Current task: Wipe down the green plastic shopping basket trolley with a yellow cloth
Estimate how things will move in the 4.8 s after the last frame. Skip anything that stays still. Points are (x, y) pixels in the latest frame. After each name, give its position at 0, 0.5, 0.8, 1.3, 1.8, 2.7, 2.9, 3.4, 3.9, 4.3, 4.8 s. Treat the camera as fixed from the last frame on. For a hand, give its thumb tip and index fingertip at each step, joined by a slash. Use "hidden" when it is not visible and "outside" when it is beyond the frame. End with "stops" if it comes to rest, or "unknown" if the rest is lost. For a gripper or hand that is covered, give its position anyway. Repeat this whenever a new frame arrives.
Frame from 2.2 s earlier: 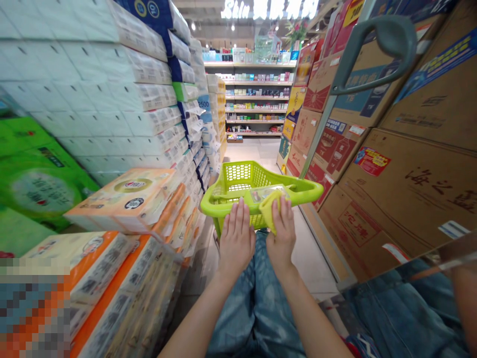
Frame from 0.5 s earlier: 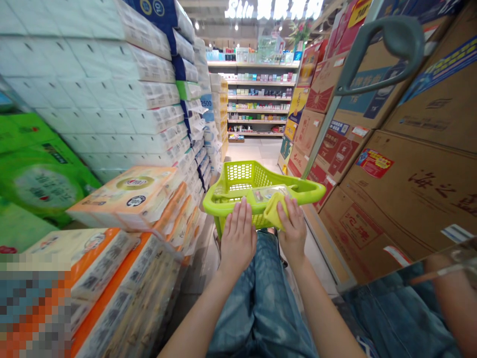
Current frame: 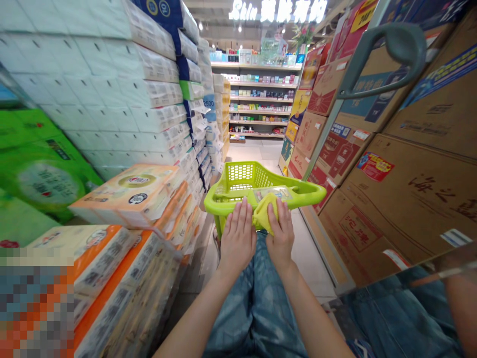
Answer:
green plastic shopping basket trolley: (256, 197) (255, 196) (255, 196) (251, 194) (235, 192) (238, 194) stops
yellow cloth: (265, 212) (263, 210) (288, 202) (308, 198) (259, 204) (286, 204) (254, 213) (289, 208) (253, 213) (268, 212) (283, 211)
left hand: (252, 227)/(250, 204) (251, 227)/(250, 204) (252, 227)/(251, 204) (241, 223)/(241, 202) (209, 210)/(196, 189) (240, 221)/(245, 196) stops
right hand: (276, 225)/(271, 206) (276, 225)/(274, 203) (300, 219)/(292, 195) (321, 207)/(301, 188) (276, 217)/(259, 195) (291, 222)/(286, 192) (267, 230)/(260, 203) (292, 231)/(295, 201) (263, 231)/(257, 208) (274, 230)/(275, 201) (287, 234)/(288, 205)

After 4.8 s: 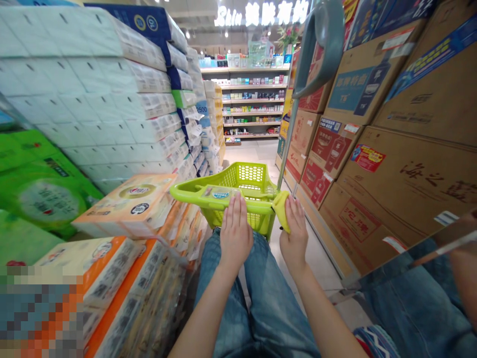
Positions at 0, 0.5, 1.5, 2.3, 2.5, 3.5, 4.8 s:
yellow cloth: (282, 208) (252, 213) (280, 209) (281, 206) (258, 208) (251, 211) (266, 213)
right hand: (288, 230)/(286, 202) (262, 229)/(254, 209) (286, 229)/(283, 203) (285, 228)/(283, 198) (268, 224)/(260, 198) (261, 226)/(250, 204) (271, 232)/(269, 203)

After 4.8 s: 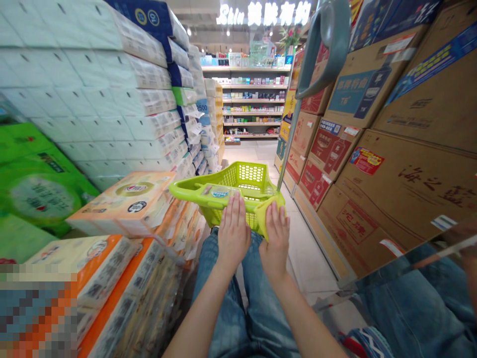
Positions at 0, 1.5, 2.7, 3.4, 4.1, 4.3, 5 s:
yellow cloth: (266, 214) (277, 208) (250, 212) (253, 212) (263, 211) (252, 210) (255, 210)
right hand: (271, 232)/(269, 203) (284, 232)/(281, 197) (256, 230)/(251, 209) (259, 229)/(256, 206) (268, 228)/(266, 202) (258, 228)/(250, 205) (261, 229)/(257, 203)

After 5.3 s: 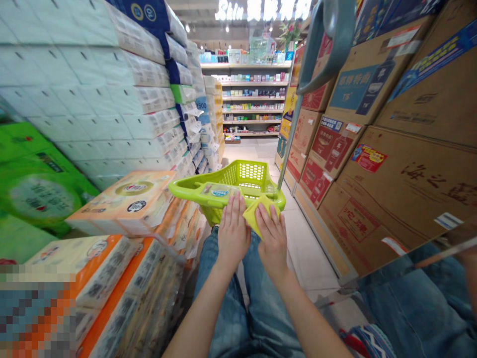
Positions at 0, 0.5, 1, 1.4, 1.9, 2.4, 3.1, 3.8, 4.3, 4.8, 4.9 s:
yellow cloth: (256, 212) (274, 212) (266, 214) (271, 210) (269, 212) (255, 211) (281, 208) (284, 207) (254, 214) (252, 211) (249, 211)
right hand: (267, 230)/(257, 208) (275, 233)/(277, 205) (279, 234)/(270, 207) (273, 230)/(276, 201) (279, 234)/(273, 206) (265, 231)/(259, 204) (285, 236)/(287, 201) (288, 233)/(290, 201) (267, 234)/(257, 209) (262, 232)/(257, 207) (257, 231)/(251, 208)

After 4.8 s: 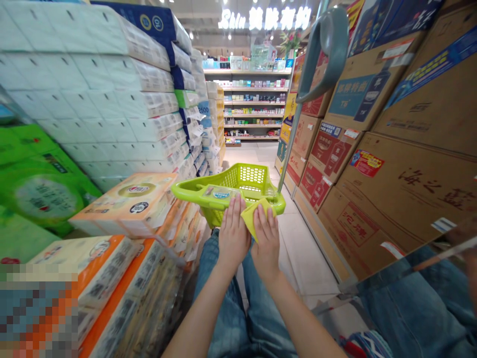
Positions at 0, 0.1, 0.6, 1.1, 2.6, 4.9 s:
green plastic shopping basket trolley: (240, 196) (240, 196) (240, 196) (239, 196) (241, 196) (254, 206)
yellow cloth: (253, 214) (251, 214) (280, 211) (261, 220) (283, 198) (264, 197)
right hand: (262, 234)/(258, 209) (257, 234)/(252, 210) (282, 235)/(285, 206) (274, 239)/(266, 215) (293, 210)/(272, 197) (267, 202)/(262, 199)

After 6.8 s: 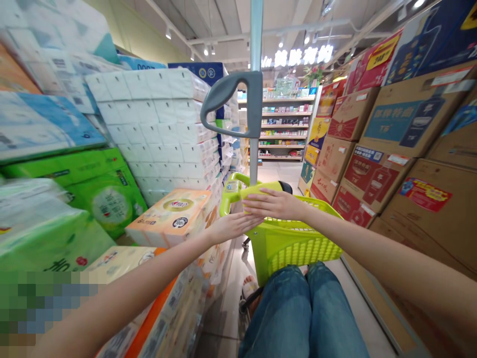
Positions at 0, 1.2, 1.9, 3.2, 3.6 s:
yellow cloth: (259, 192) (259, 186) (259, 194) (258, 191) (260, 150)
right hand: (261, 209)/(244, 210) (259, 204)/(242, 204) (261, 212)/(245, 211) (260, 208)/(244, 206) (260, 166)/(241, 163)

